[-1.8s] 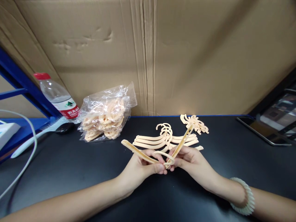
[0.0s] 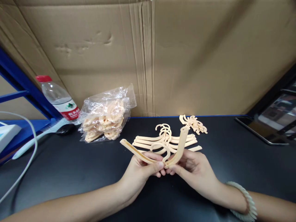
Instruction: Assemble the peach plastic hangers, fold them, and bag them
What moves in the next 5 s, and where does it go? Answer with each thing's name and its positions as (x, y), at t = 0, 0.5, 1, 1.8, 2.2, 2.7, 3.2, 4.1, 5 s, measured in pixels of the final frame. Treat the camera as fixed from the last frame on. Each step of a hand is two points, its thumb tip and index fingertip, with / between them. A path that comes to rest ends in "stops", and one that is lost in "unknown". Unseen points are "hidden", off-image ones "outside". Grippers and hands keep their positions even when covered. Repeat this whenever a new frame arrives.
peach plastic hanger: (165, 165) (158, 156) (169, 153) (169, 153) (159, 146) (166, 133) (170, 136) (167, 133) (167, 133)
peach plastic hanger: (167, 148) (167, 148) (167, 148) (169, 147) (160, 141) (166, 130) (171, 133) (166, 130) (166, 130)
peach plastic hanger: (167, 143) (167, 143) (167, 143) (168, 143) (160, 137) (166, 126) (170, 129) (167, 128) (167, 128)
peach plastic hanger: (166, 139) (166, 139) (166, 139) (168, 139) (160, 133) (165, 124) (170, 126) (167, 126) (167, 126)
peach plastic hanger: (166, 136) (166, 136) (166, 136) (168, 136) (160, 130) (165, 122) (170, 124) (167, 124) (167, 124)
left hand: (168, 164)/(165, 164) (158, 155)/(150, 155) (143, 147)/(144, 145) (158, 170)/(163, 152) (154, 161)/(153, 138) (163, 146)/(161, 129) (165, 141)/(162, 127) (155, 158)/(162, 156) outside/(208, 193)
right hand: (167, 167)/(167, 166) (187, 159)/(190, 156) (196, 153)/(197, 155) (180, 155)/(176, 137) (164, 152)/(165, 131) (171, 138)/(170, 122) (175, 141)/(174, 124) (176, 150)/(171, 150) (177, 144)/(174, 148)

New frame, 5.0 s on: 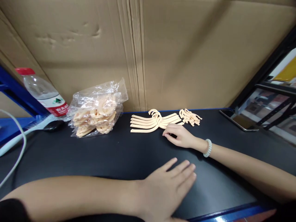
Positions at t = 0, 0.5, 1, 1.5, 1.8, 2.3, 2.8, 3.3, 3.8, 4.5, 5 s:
peach plastic hanger: (159, 126) (159, 126) (159, 126) (159, 126) (157, 126) (157, 126) (156, 128) (156, 130) (154, 131) (149, 122) (149, 123)
small peach hanger end hook: hidden hidden hidden hidden hidden (195, 114) (194, 115) (192, 102) (188, 113) (184, 119) (183, 120)
right hand: (166, 134)/(164, 138) (166, 135)/(164, 138) (168, 135)/(164, 138) (169, 133)/(165, 135) (170, 130)/(166, 132) (192, 112)/(196, 115) (188, 115)/(194, 119) (189, 108)/(193, 114) (180, 120)/(181, 121) (179, 122)/(178, 124) (178, 123)/(181, 125)

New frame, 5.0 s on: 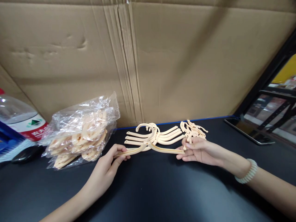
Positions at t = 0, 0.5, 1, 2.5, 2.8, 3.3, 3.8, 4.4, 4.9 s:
peach plastic hanger: (148, 143) (149, 144) (149, 145) (155, 158) (154, 164) (154, 172) stops
small peach hanger end hook: (189, 139) (188, 140) (187, 140) (200, 154) (201, 157) (202, 161) stops
small peach hanger end hook: hidden hidden hidden hidden hidden hidden hidden (196, 129) (197, 118)
left hand: (124, 154)/(126, 154) (125, 154)/(126, 155) (124, 154)/(126, 155) (122, 166)/(123, 173) (120, 173)/(121, 182) (121, 182)/(121, 186) (128, 155)/(132, 149) (130, 154)/(132, 153) (127, 152)/(125, 151)
right hand: (184, 145)/(187, 147) (183, 145)/(185, 146) (182, 146)/(184, 147) (203, 152)/(206, 152) (202, 155)/(205, 156) (205, 161)/(206, 159) (205, 125)/(205, 127) (193, 131)/(193, 131) (202, 120)/(200, 120)

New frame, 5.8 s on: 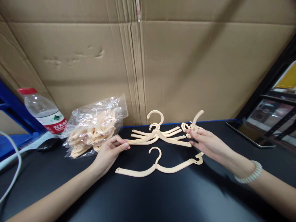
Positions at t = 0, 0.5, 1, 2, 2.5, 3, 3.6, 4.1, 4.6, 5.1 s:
peach plastic hanger: (157, 131) (153, 129) (155, 132) (155, 134) (151, 124) (165, 172) (159, 170) (158, 170) (155, 167) (154, 166)
small peach hanger end hook: (195, 121) (190, 130) (191, 134) (194, 132) (199, 126) (207, 160) (205, 162) (202, 160) (199, 158) (197, 156)
left hand: (130, 145)/(124, 146) (128, 144)/(121, 145) (129, 144)/(121, 144) (130, 145)/(122, 145) (128, 141)/(123, 141) (124, 185)/(122, 185) (122, 175)/(127, 172) (134, 183)/(145, 177) (130, 177)/(142, 174) (126, 163)/(133, 155)
right hand: (189, 131)/(187, 131) (189, 133)/(189, 135) (187, 139)/(190, 141) (185, 140)/(190, 139) (199, 124)/(197, 123) (207, 156)/(210, 156) (205, 158)/(204, 158) (184, 174)/(182, 171) (181, 171)/(177, 166) (185, 155)/(181, 151)

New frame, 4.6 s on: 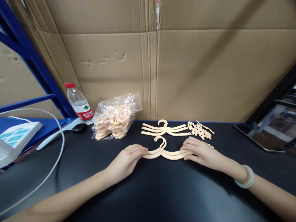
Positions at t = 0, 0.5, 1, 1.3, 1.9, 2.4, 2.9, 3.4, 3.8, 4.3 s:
peach plastic hanger: (166, 131) (166, 131) (166, 131) (166, 130) (160, 122) (151, 126) (152, 135) (155, 137) (156, 141) (155, 137)
small peach hanger end hook: (203, 126) (203, 126) (203, 126) (206, 126) (206, 129) (209, 131) (195, 128) (191, 133) stops
left hand: (142, 155)/(152, 155) (139, 145)/(144, 140) (150, 134)/(152, 132) (154, 134)/(154, 131) (145, 133)/(144, 133) (140, 141)/(143, 138) (139, 143)/(141, 143) stops
right hand: (183, 157)/(181, 154) (189, 145)/(185, 142) (208, 127)/(208, 129) (211, 126)/(209, 126) (208, 129)/(209, 128) (211, 126)/(213, 130) (191, 138)/(190, 135) (191, 140)/(191, 143) (189, 142)/(191, 144) (187, 141)/(189, 144)

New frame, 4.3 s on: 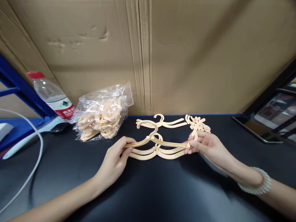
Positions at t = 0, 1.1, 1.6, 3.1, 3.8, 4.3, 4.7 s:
peach plastic hanger: (156, 147) (156, 147) (156, 147) (154, 139) stops
peach plastic hanger: (157, 152) (157, 152) (157, 152) (155, 142) stops
peach plastic hanger: (150, 138) (142, 122) (158, 153) (155, 145) stops
small peach hanger end hook: (197, 142) (197, 142) (197, 142) (193, 136) (193, 137) stops
small peach hanger end hook: (199, 147) (199, 147) (199, 147) (194, 140) stops
small peach hanger end hook: (194, 136) (200, 125) (204, 151) (197, 143) stops
left hand: (132, 146)/(136, 146) (129, 142)/(131, 137) (132, 156)/(134, 162) (133, 151)/(142, 144) (130, 151)/(142, 144) (140, 164)/(144, 142) (140, 167)/(145, 144)
right hand: (188, 142)/(190, 143) (202, 127)/(199, 126) (210, 147)/(212, 147) (194, 147)/(188, 136) (194, 146)/(190, 138) (195, 147)/(189, 137) (195, 148)/(191, 140)

